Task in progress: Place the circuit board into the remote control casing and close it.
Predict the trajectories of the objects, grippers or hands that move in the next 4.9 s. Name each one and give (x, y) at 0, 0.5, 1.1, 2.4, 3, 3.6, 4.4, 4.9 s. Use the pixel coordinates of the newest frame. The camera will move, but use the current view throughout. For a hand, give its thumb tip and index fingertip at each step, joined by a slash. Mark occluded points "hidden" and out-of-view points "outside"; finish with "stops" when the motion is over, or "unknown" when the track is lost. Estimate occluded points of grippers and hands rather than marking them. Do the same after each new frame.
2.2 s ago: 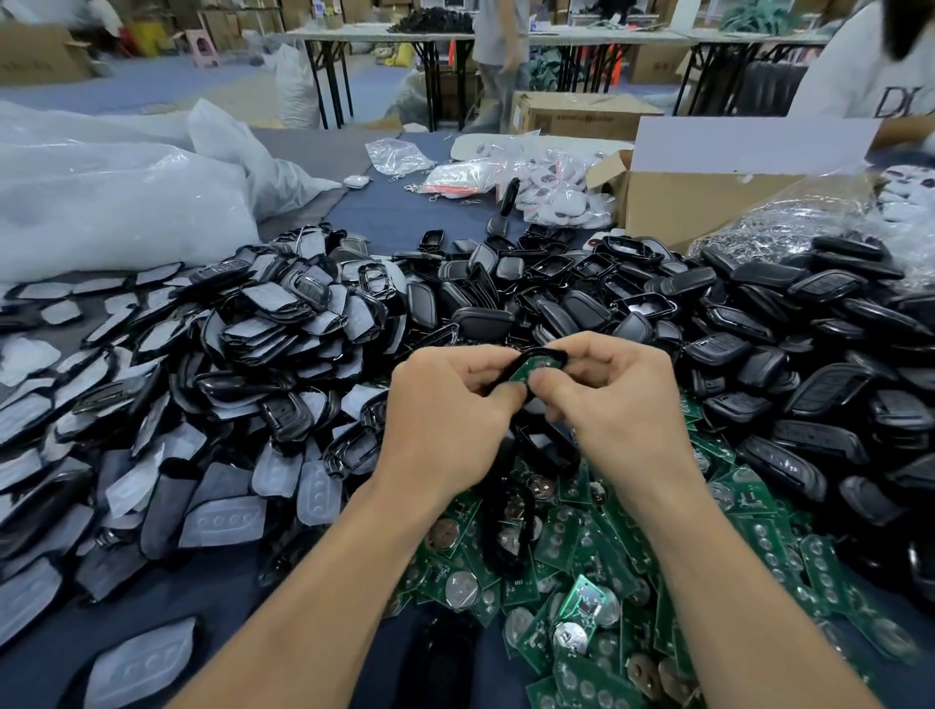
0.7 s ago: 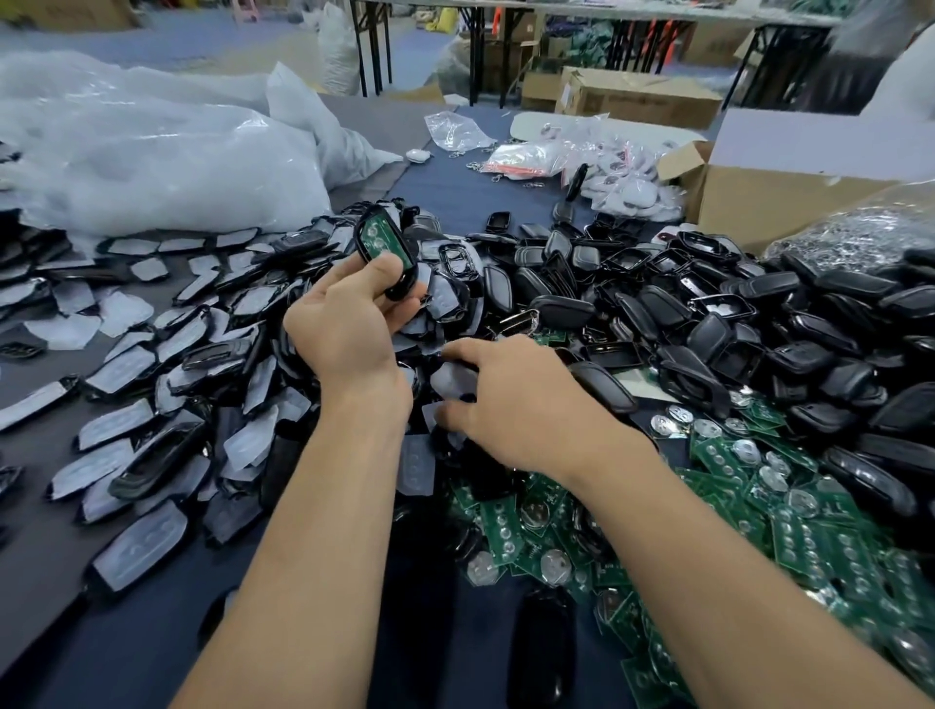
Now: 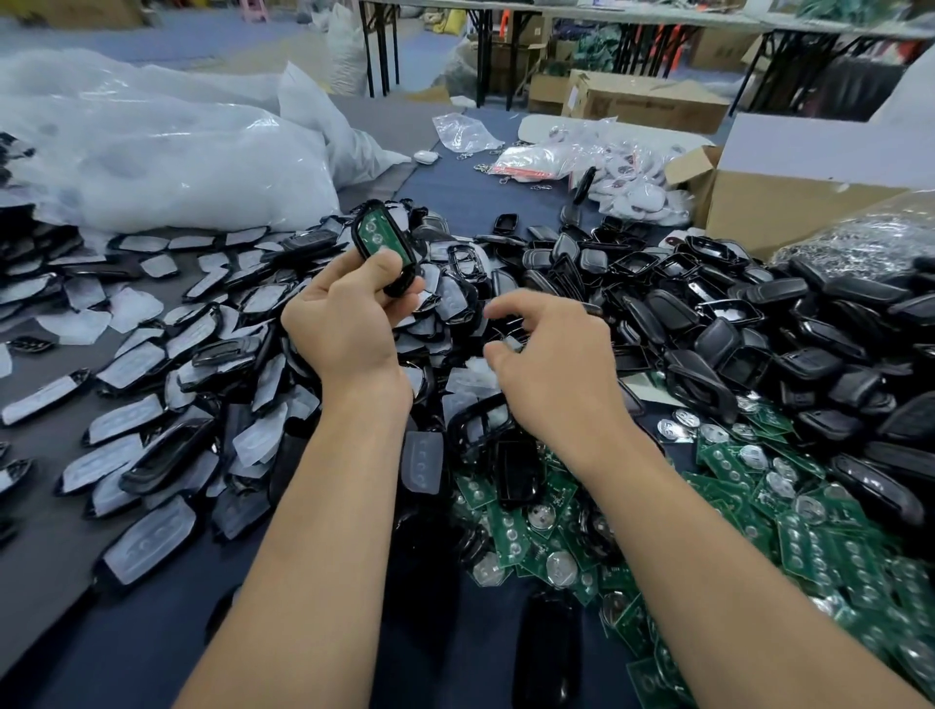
black remote casing shell: (384, 247) (376, 246) (380, 241) (554, 339) (579, 369) (595, 365) (582, 366) (560, 349)
green circuit board: (381, 238) (375, 236) (377, 233) (557, 325) (584, 359) (598, 365) (590, 358) (564, 339)
black remote cover with gray button pad: hidden hidden hidden (628, 372) (620, 368) (648, 366) (633, 373) (651, 353)
left hand: (399, 264)/(390, 258) (390, 265)/(384, 257) (392, 261)/(380, 254) (556, 350)/(564, 353) (582, 385)/(599, 386) (590, 388)/(635, 359) (584, 381)/(615, 375) (569, 365)/(583, 347)
right hand: (495, 341)/(482, 306) (417, 367)/(422, 373) (414, 387)/(424, 380) (637, 381)/(630, 361) (627, 379)/(616, 361) (652, 382)/(645, 354) (638, 375)/(638, 356) (656, 360)/(674, 352)

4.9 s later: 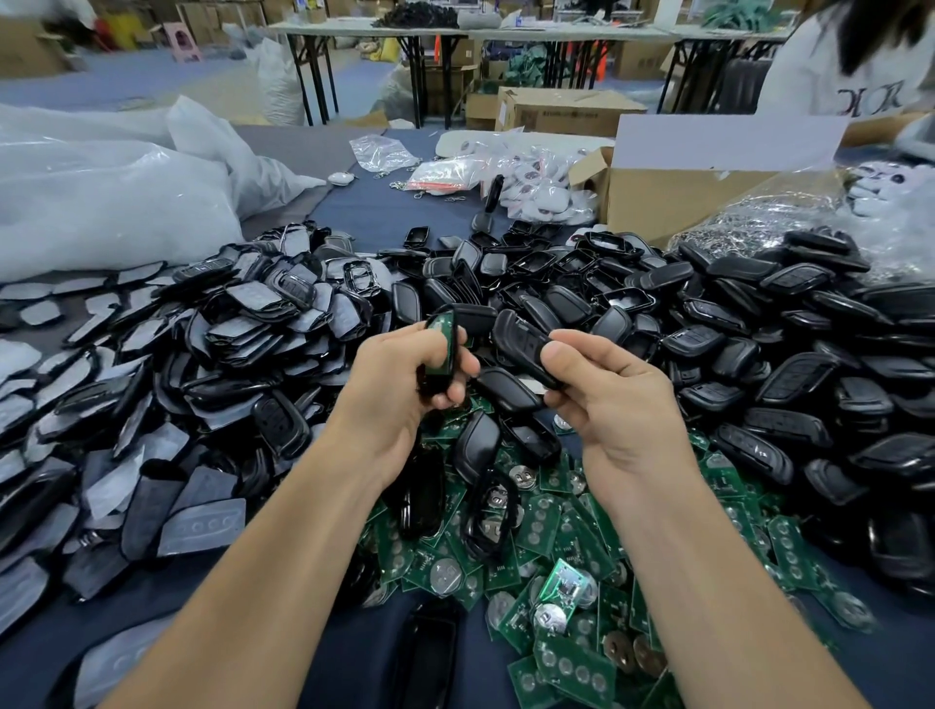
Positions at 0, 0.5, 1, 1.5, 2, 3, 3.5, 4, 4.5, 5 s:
black remote casing shell: (440, 352) (448, 348) (431, 340) (426, 338) (434, 342) (436, 353) (465, 352) (496, 357) (488, 359) (459, 345)
green circuit board: (443, 342) (450, 348) (431, 341) (426, 337) (434, 343) (436, 351) (466, 351) (484, 363) (501, 375) (495, 361)
black remote cover with gray button pad: (526, 346) (509, 342) (495, 341) (493, 336) (501, 343) (524, 348) (504, 359) (507, 351) (520, 353) (521, 359)
left hand: (448, 367)/(464, 348) (509, 358)/(504, 361) (483, 353)/(466, 368) (481, 344)/(487, 357) (496, 357)/(482, 371) (425, 320)/(485, 319) (462, 337)/(495, 322) (487, 337)/(533, 340) (477, 395)/(507, 325) (486, 378)/(491, 338)
right hand: (534, 352)/(545, 343) (527, 352)/(539, 338) (512, 373)/(522, 354) (536, 360)/(509, 353) (512, 372)/(518, 361) (533, 352)/(500, 341) (501, 373)/(485, 349) (485, 369)/(487, 338) (505, 368)/(503, 357) (524, 359)/(505, 357)

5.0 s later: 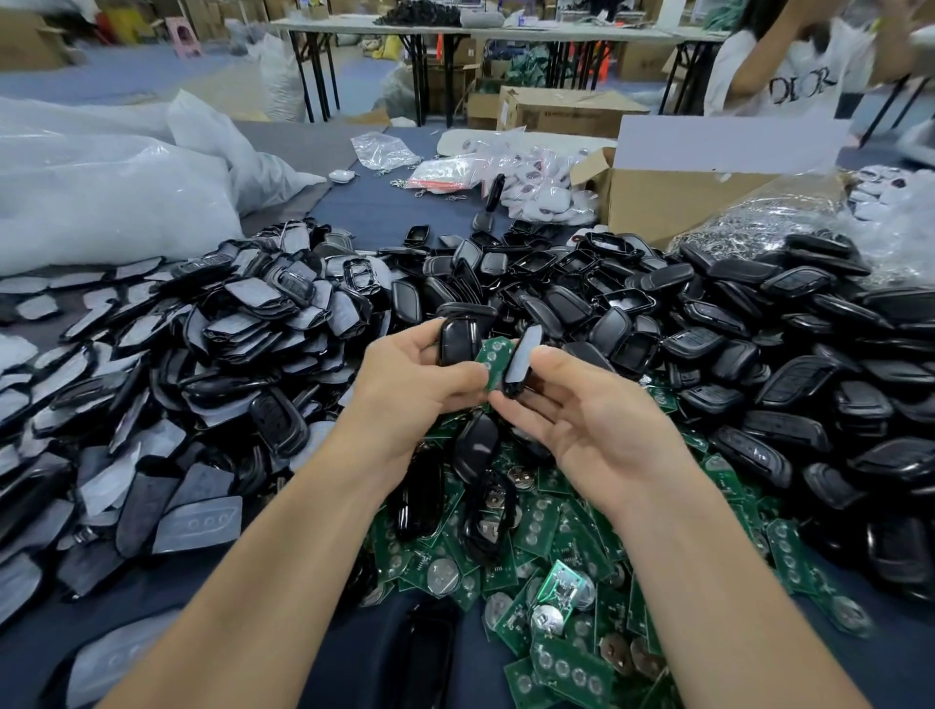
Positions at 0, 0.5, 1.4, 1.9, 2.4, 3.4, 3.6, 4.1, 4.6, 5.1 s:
black remote casing shell: (459, 345) (430, 333) (491, 379) (499, 382) (496, 382) (508, 368) (511, 367) (512, 370) (447, 336) (515, 382)
green circuit board: (495, 361) (464, 339) (507, 381) (510, 378) (505, 380) (508, 368) (512, 364) (514, 373) (450, 334) (521, 383)
black remote cover with gray button pad: (522, 360) (521, 409) (530, 419) (530, 419) (530, 419) (530, 419) (530, 419) (530, 419) (532, 411) (561, 375)
left hand: (486, 378)/(491, 338) (456, 355)/(456, 330) (481, 366)/(516, 369) (498, 400)/(532, 382) (497, 411)/(528, 372) (504, 405)/(535, 358) (501, 406)/(538, 360) (518, 385)/(545, 346) (460, 352)/(467, 304) (513, 384)/(542, 361)
right hand: (525, 360)/(505, 358) (560, 389)/(552, 356) (518, 367)/(521, 354) (505, 370)/(510, 351) (498, 373)/(511, 346) (512, 364)/(523, 335) (515, 361)/(527, 320) (508, 373)/(524, 344) (530, 393)/(568, 419) (541, 392)/(556, 390)

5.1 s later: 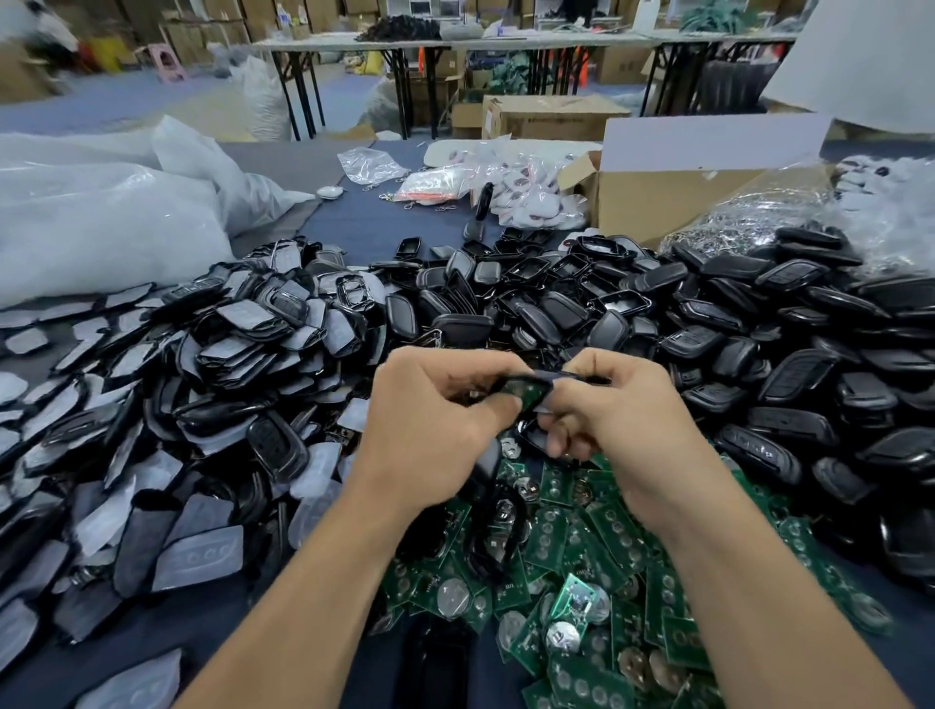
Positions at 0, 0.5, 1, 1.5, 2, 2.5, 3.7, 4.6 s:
black remote casing shell: (517, 392) (543, 391) (489, 352) (507, 369) (485, 364) (524, 371) (522, 386) (506, 377)
green circuit board: (523, 393) (507, 372) (492, 352) (507, 367) (485, 358) hidden hidden hidden
black remote cover with gray button pad: (562, 383) (570, 371) (527, 344) (543, 348) (529, 366) (537, 362) (528, 383) (511, 373)
left hand: (514, 394)/(543, 369) (531, 395)/(557, 377) (499, 362)/(526, 330) (513, 373)/(530, 347) (498, 374)/(509, 340) (509, 387)/(563, 354) (496, 371)/(510, 352) (512, 393)/(500, 341)
right hand: (543, 400)/(558, 397) (565, 369)/(543, 374) (538, 356)/(537, 346) (527, 361)/(521, 349) (532, 363)/(515, 359) (514, 377)/(522, 365) (522, 413)/(510, 349) (497, 407)/(500, 361)

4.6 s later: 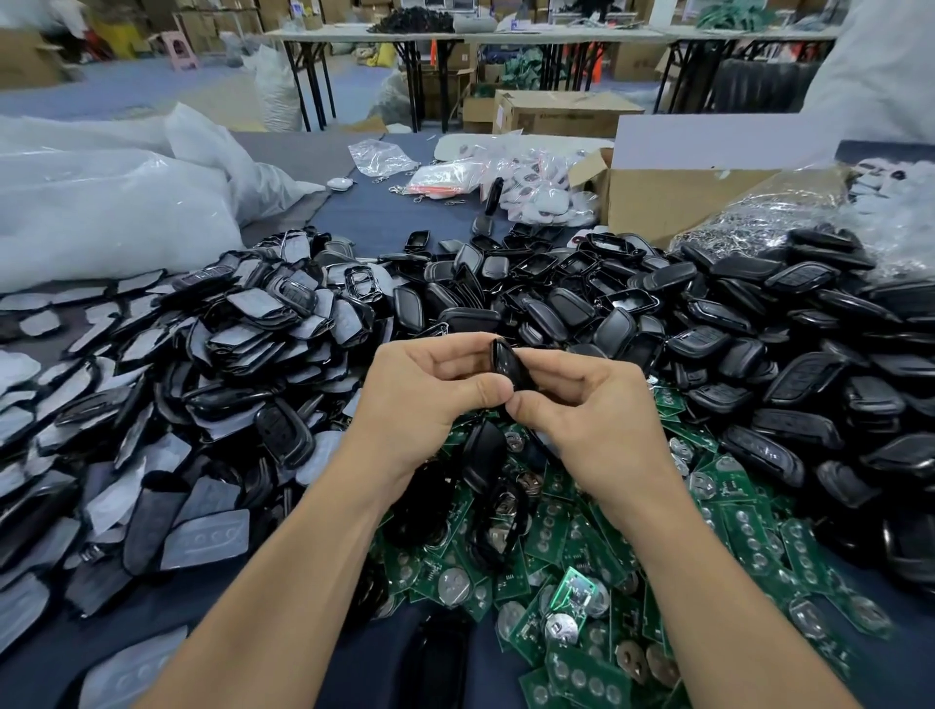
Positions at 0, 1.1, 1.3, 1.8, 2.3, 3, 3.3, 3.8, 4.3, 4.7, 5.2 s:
black remote casing shell: (510, 371) (519, 391) (513, 395) (517, 379) (512, 353) (504, 371) hidden hidden hidden hidden hidden
black remote cover with gray button pad: (514, 367) (522, 389) (516, 394) (519, 378) (516, 350) (507, 369) hidden hidden hidden hidden hidden
black remote casing shell: hidden hidden hidden hidden hidden hidden (510, 383) (511, 395) (475, 346) (469, 330) (413, 326)
left hand: (515, 387)/(504, 335) (520, 372)/(514, 349) (502, 371)/(509, 355) (506, 370)/(516, 355) (520, 343)/(535, 340) (456, 311)/(518, 343) (425, 314)/(453, 310) (514, 403)/(528, 373) (467, 343)/(467, 315) (465, 340)/(459, 316) (412, 337)/(409, 307)
right hand: (500, 400)/(504, 354) (499, 418)/(492, 370) (489, 416)/(494, 334) (521, 382)/(519, 354) (519, 372)/(522, 349) (511, 380)/(504, 364) (587, 354)/(589, 329) (585, 402)/(571, 406) (567, 421)/(566, 406) (573, 425)/(552, 401) (587, 408)/(562, 401)

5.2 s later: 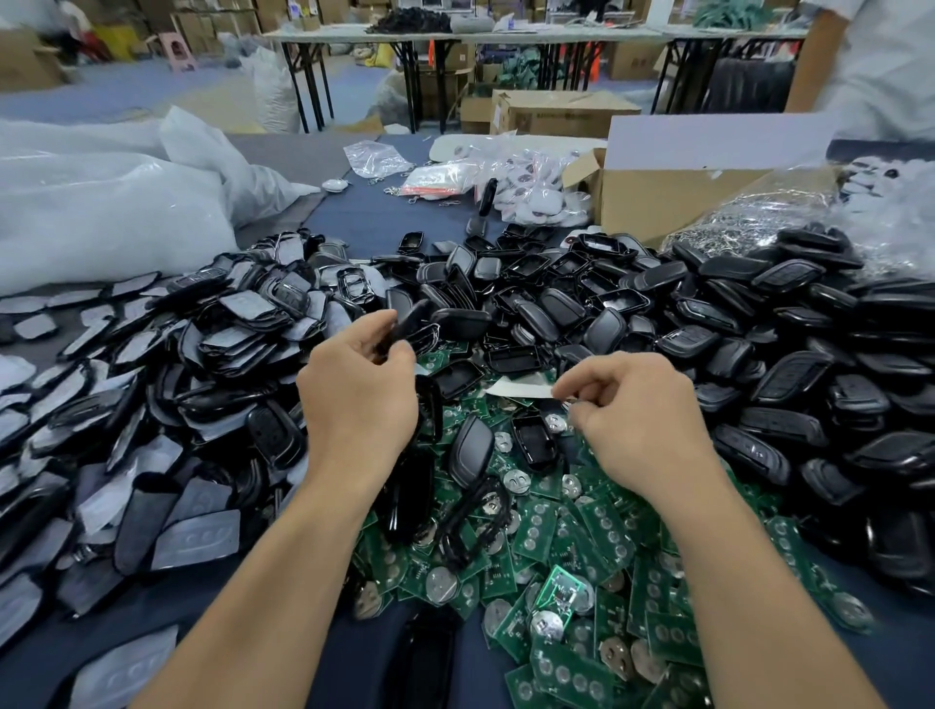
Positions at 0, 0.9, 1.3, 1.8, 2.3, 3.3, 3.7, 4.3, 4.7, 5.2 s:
black remote casing shell: (405, 327) (475, 375) (510, 387) (505, 364) (506, 366) (517, 365) (503, 365) (306, 332) (224, 338) (216, 339)
green circuit board: hidden (534, 375) (553, 362) (557, 349) (520, 374) (515, 371) (507, 370) (307, 326) (225, 330) (216, 333)
black remote cover with gray button pad: hidden hidden hidden hidden hidden hidden hidden (367, 451) (367, 451) (319, 452)
left hand: (404, 338)/(401, 309) (452, 362)/(450, 280) (505, 382)/(510, 353) (488, 390)/(498, 335) (491, 393)/(505, 337) (496, 388)/(497, 347) (498, 377)/(519, 350) (312, 338)/(310, 305) (239, 342)/(237, 303) (231, 346)/(222, 302)
right hand: (578, 408)/(553, 401) (550, 384)/(548, 373) (551, 373)/(560, 345) (558, 355)/(561, 344) (525, 366)/(528, 356) (513, 363)/(522, 348) (516, 377)/(514, 364) (428, 375)/(416, 383) (351, 435)/(343, 427) (318, 448)/(321, 415)

